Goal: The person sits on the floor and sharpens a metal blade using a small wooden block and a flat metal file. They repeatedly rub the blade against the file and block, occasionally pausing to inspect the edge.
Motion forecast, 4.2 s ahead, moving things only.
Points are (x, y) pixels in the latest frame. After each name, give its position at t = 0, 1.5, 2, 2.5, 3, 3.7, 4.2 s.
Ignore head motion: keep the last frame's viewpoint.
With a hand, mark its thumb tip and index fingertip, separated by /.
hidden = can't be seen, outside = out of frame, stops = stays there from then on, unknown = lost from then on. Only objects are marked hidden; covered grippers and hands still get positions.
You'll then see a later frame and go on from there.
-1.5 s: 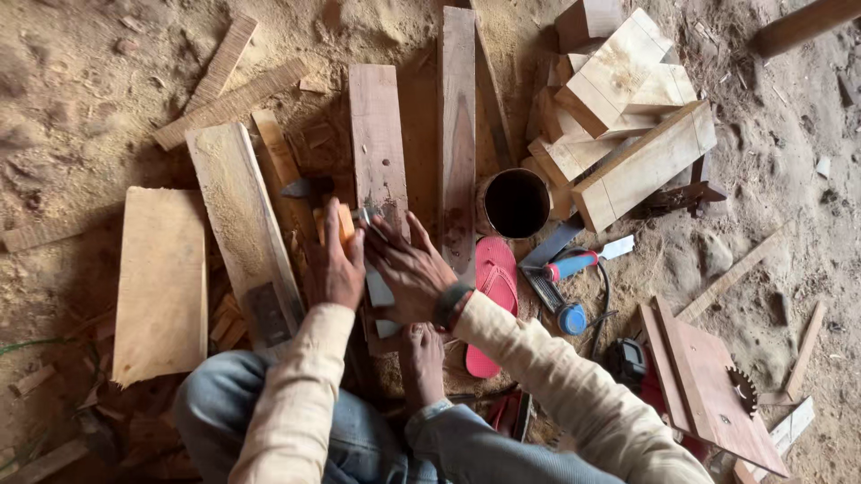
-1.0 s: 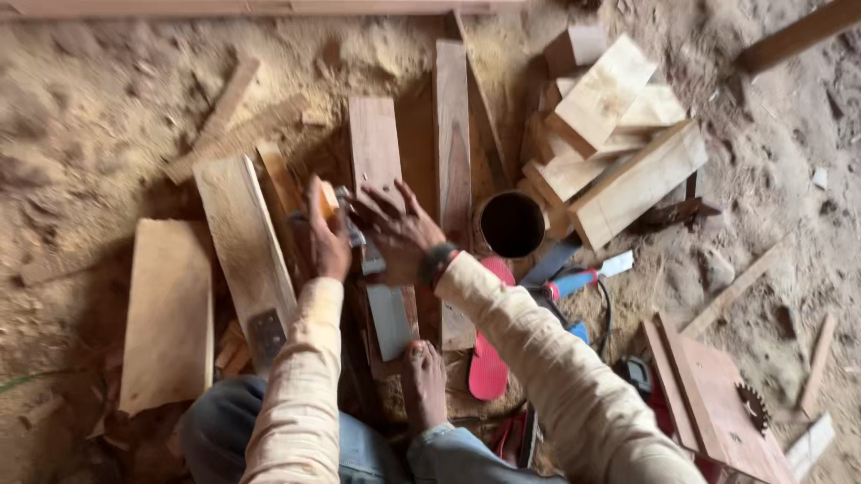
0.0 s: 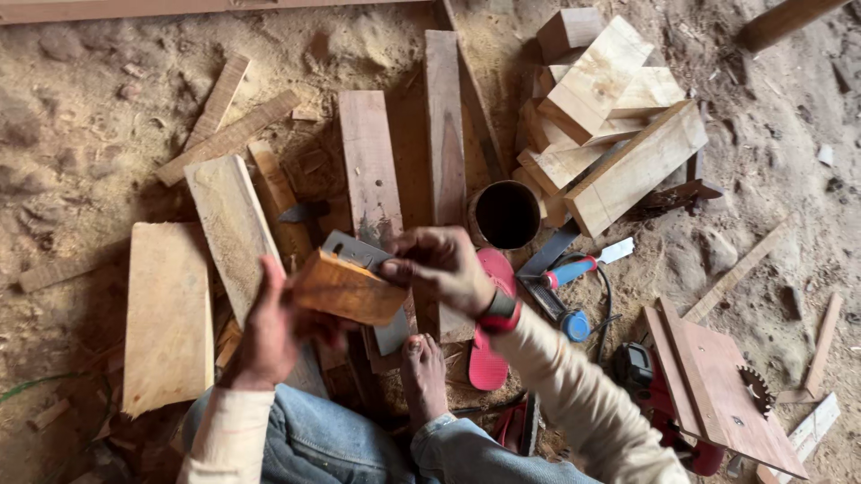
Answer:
orange wooden block with metal blade: (350, 284) (361, 304) (356, 304) (355, 291) (352, 280) (361, 303) (358, 273)
left hand: (264, 260)/(348, 274) (365, 297)/(324, 248) (360, 296)/(316, 251) (355, 281)/(331, 257) (361, 278)/(338, 262) (372, 294)/(349, 277) (369, 278)/(337, 249)
right hand: (391, 266)/(384, 255) (405, 310)/(396, 262) (407, 319)/(396, 285) (431, 292)/(426, 270) (397, 354)/(383, 296) (393, 400)/(391, 297) (387, 382)/(385, 289)

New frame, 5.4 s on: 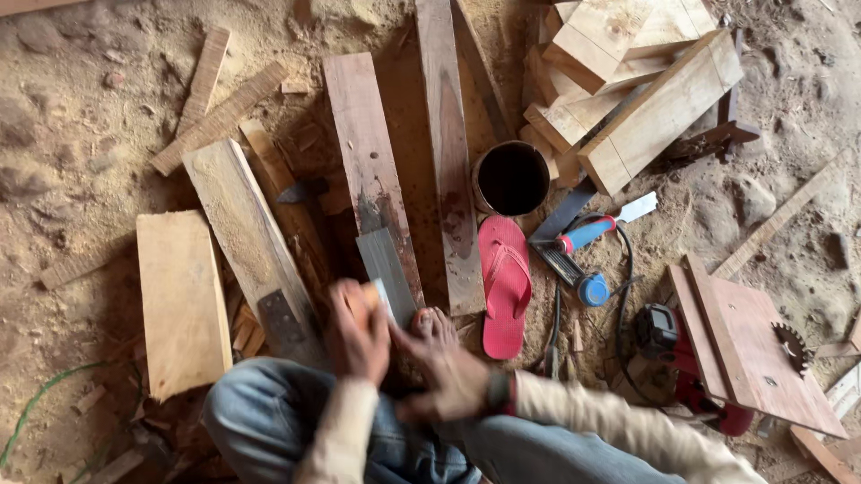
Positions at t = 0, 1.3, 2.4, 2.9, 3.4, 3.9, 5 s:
orange wooden block with metal blade: (367, 300) (350, 239) (376, 314) (371, 313) (376, 317) (373, 312) (356, 250)
left hand: (380, 299)/(354, 282) (360, 240)/(337, 224) (390, 312)/(367, 285) (384, 310)/(362, 291) (387, 307)/(367, 289) (387, 308)/(366, 291) (371, 250)/(348, 237)
right hand: (401, 406)/(394, 310) (383, 345)/(393, 262) (392, 367)/(396, 309) (403, 367)/(399, 322) (396, 377)/(396, 314) (399, 376)/(398, 306) (388, 357)/(396, 271)

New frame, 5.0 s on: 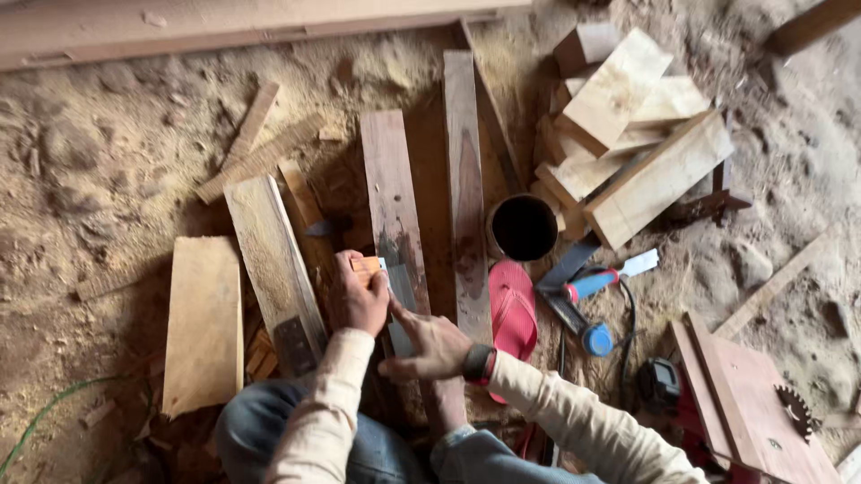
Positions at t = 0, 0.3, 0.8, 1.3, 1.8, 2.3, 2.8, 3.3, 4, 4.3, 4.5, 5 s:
orange wooden block with metal blade: (366, 270) (380, 324) (374, 321) (373, 307) (379, 317) (364, 275) (365, 264) (366, 265) (383, 322) (362, 258) (380, 335) (332, 246)
left hand: (380, 272)/(359, 259) (391, 320)/(372, 302) (388, 317)/(360, 291) (388, 307)/(356, 282) (388, 320)/(348, 290) (379, 276)/(351, 255) (381, 270)/(356, 250) (384, 270)/(361, 250) (394, 322)/(373, 305) (375, 260)/(353, 244) (393, 335)/(370, 317) (327, 220)/(304, 209)
right hand: (388, 372)/(401, 293) (405, 426)/(405, 336) (400, 411)/(402, 322) (395, 398)/(403, 314) (396, 423)/(404, 331) (379, 364)/(398, 293) (386, 364)/(402, 283) (386, 372)/(404, 290) (401, 440)/(403, 335) (380, 356)/(395, 275) (403, 448)/(407, 339) (399, 263)/(413, 206)

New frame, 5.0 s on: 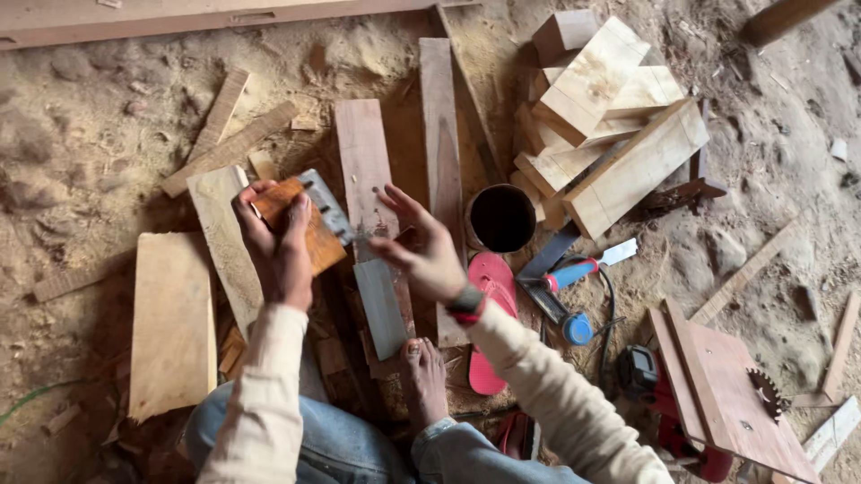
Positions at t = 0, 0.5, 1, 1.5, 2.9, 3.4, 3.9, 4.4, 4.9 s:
orange wooden block with metal blade: (304, 226) (320, 256) (339, 281) (352, 279) (336, 248) (338, 250) (332, 245) (335, 235) (339, 246)
left hand: (299, 199)/(272, 187) (311, 229)/(294, 208) (328, 252)/(323, 229) (336, 277)/(305, 234) (352, 254)/(312, 222) (354, 261)/(327, 234) (349, 246)/(319, 221) (345, 239)/(317, 215) (352, 251)/(324, 228)
right hand: (376, 244)/(389, 185) (379, 262)/(369, 250) (374, 259)/(367, 235) (384, 243)/(378, 241) (376, 313)/(362, 264) (372, 326)/(366, 274) (360, 324)/(356, 258) (364, 317)/(355, 249) (366, 336)/(362, 262)

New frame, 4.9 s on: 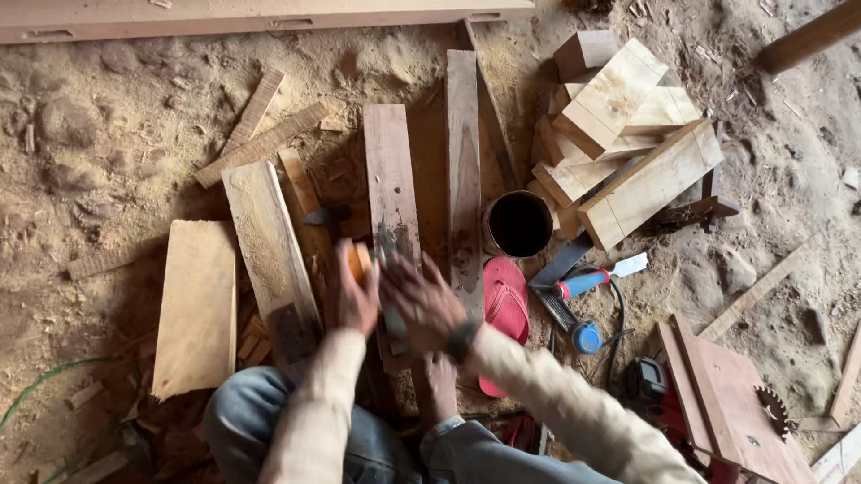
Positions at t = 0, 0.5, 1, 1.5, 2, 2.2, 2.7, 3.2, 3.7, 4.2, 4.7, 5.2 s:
orange wooden block with metal blade: (361, 262) (362, 274) (362, 288) (363, 294) (363, 297) (360, 273) (342, 273) (360, 294) (375, 304) (392, 300) (376, 297) (365, 289)
left hand: (371, 268)/(346, 245) (372, 278)/(344, 253) (375, 291)/(349, 266) (373, 299)/(348, 275) (377, 305)/(350, 282) (370, 278)/(342, 256) (330, 243)/(342, 233) (341, 289)/(335, 248) (385, 293)/(363, 253) (400, 288)/(379, 250) (381, 282)/(357, 246) (361, 277)/(336, 243)
right hand: (384, 349)/(383, 276) (382, 362)/(379, 285) (390, 366)/(382, 303) (389, 374)/(379, 303) (398, 355)/(378, 300) (389, 347)/(378, 280) (375, 279)/(354, 238) (392, 288)/(398, 288) (407, 278)/(398, 277) (424, 268)/(417, 265) (416, 300)/(412, 293) (413, 313)/(409, 313)

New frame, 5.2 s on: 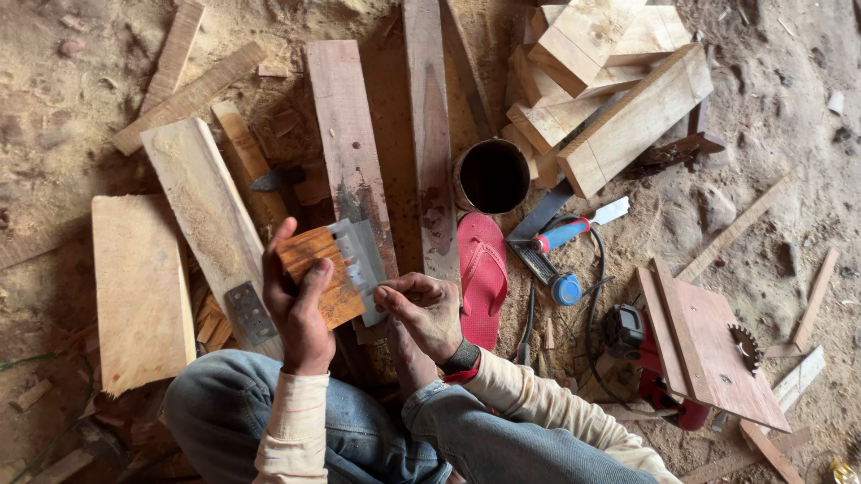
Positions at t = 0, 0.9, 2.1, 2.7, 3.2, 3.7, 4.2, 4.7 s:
orange wooden block with metal blade: (328, 274) (329, 269) (324, 288) (332, 287) (323, 286) (306, 281) (340, 294) (356, 316)
left hand: (320, 265)/(287, 225) (326, 256)/(298, 227) (324, 279)/(305, 236) (333, 280)/(298, 226) (320, 282)/(277, 231) (299, 279)/(253, 233) (307, 273)/(351, 241) (335, 284)/(378, 281)
right hand: (384, 294)/(380, 293) (475, 188)/(469, 183) (400, 257)/(354, 221) (360, 248)/(346, 235) (364, 298)/(361, 255) (374, 309)/(367, 283) (389, 291)/(382, 230) (362, 317)/(356, 257)

